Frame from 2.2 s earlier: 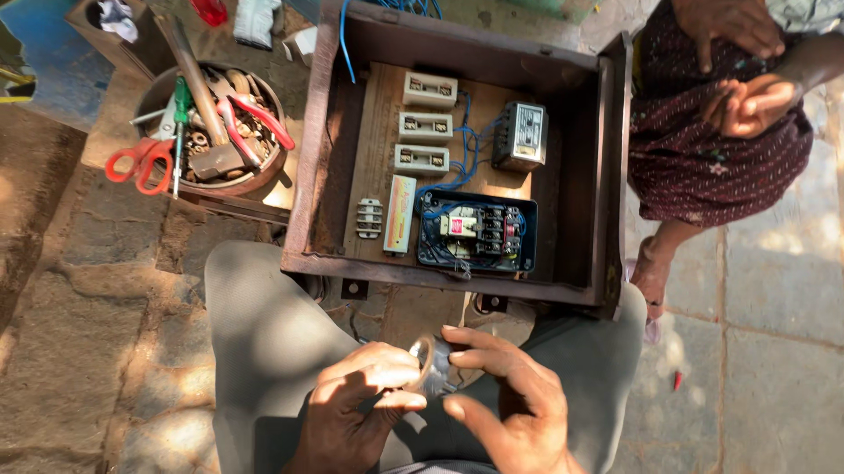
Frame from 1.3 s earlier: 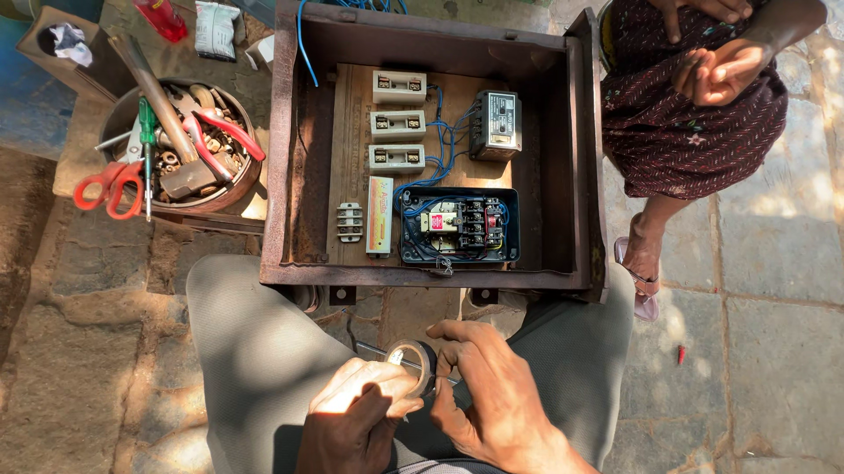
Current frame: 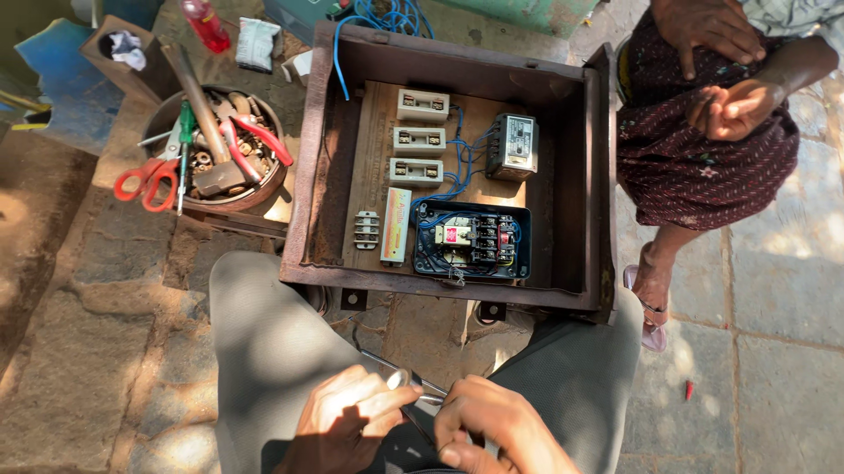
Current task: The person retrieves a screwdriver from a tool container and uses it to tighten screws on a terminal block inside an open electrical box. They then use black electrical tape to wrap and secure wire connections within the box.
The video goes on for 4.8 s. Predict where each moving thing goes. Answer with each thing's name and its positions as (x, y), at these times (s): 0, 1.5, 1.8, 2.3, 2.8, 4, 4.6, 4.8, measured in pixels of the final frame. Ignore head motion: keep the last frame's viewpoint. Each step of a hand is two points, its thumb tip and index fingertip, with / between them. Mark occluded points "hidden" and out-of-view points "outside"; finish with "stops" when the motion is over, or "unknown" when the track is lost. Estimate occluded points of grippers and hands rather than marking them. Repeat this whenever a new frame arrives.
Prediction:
strip of black electrical tape: (422, 419) (169, 319) (180, 329) (392, 279) (493, 127) (492, 132) (456, 135) (453, 142)
left hand: (405, 418)/(407, 392) (192, 315)/(194, 333) (203, 351)/(187, 361) (390, 306)/(381, 290) (449, 151)/(460, 150) (463, 190)/(451, 178) (449, 190)/(448, 194) (453, 190)/(452, 195)
right hand: (442, 453)/(453, 440) (172, 213)/(180, 206) (179, 237)/(181, 222) (413, 265)/(413, 258) (505, 128)/(510, 126) (503, 139)/(511, 131) (461, 148)/(457, 126) (459, 153)/(453, 128)

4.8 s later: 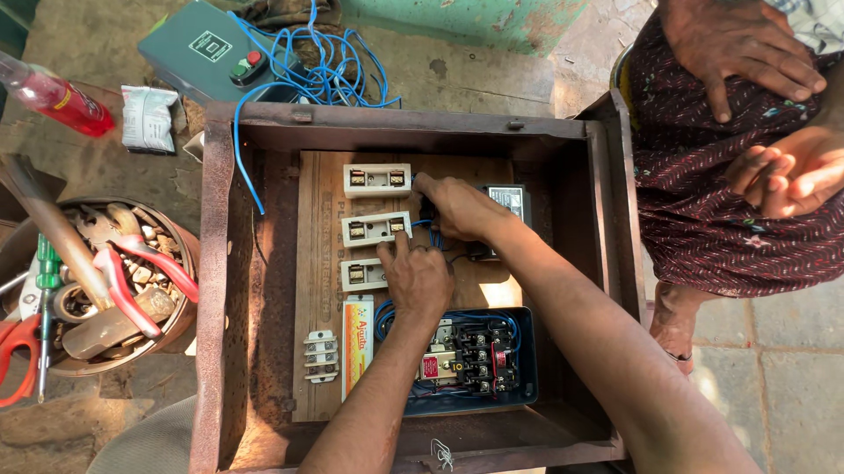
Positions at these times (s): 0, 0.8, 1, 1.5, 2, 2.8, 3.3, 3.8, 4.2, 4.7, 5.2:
strip of black electrical tape: (427, 208) (432, 204) (432, 213) (432, 209) (460, 198) (444, 224) (444, 227) hidden hidden hidden (437, 225)
left hand: (434, 265)/(433, 270) (422, 250)/(422, 262) (429, 260)/(426, 271) (441, 255)/(428, 258) (418, 239)/(420, 248) (426, 244)/(422, 228) (428, 248)/(429, 255) (429, 256)/(430, 261) (434, 258)/(430, 262) (433, 259)/(433, 266) (442, 254)/(434, 261)
right hand: (436, 220)/(425, 192) (448, 216)/(433, 188) (444, 211)/(433, 191) (446, 215)/(437, 188) (446, 211)/(470, 188) (438, 230)/(457, 217) (447, 218)/(460, 216) (441, 221)/(449, 200) (428, 222)/(437, 203) (430, 221)/(440, 202) (449, 226)/(444, 213)

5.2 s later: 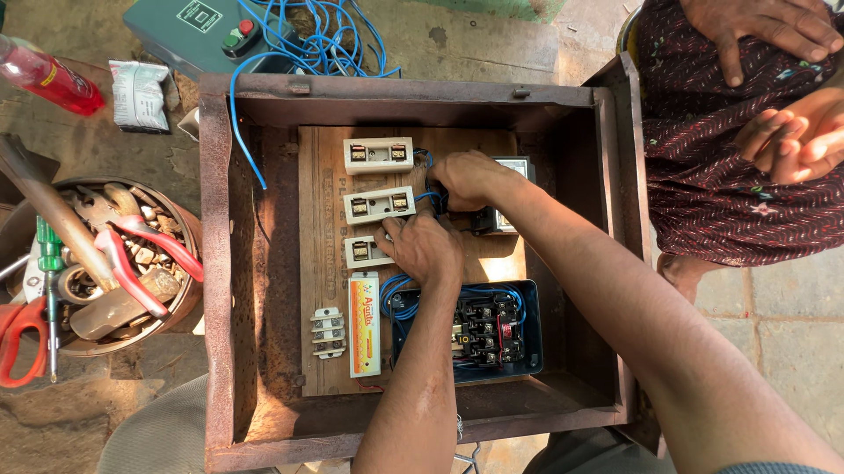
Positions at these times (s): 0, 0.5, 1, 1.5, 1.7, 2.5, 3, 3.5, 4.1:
left hand: (445, 229)/(436, 236) (450, 237)/(440, 238) (447, 234)/(439, 236) (430, 217)/(436, 225) (424, 218)/(430, 228) (425, 229)/(419, 204) (421, 212)/(412, 206) (427, 226)/(411, 213) (435, 217)/(439, 209)
right hand: (451, 201)/(446, 188) (454, 196)/(449, 175) (454, 208)/(454, 184) (463, 204)/(454, 214) (455, 202)/(450, 212) (435, 210)/(432, 215) (431, 209)/(418, 212) (432, 219)/(443, 234) (441, 214)/(445, 212)

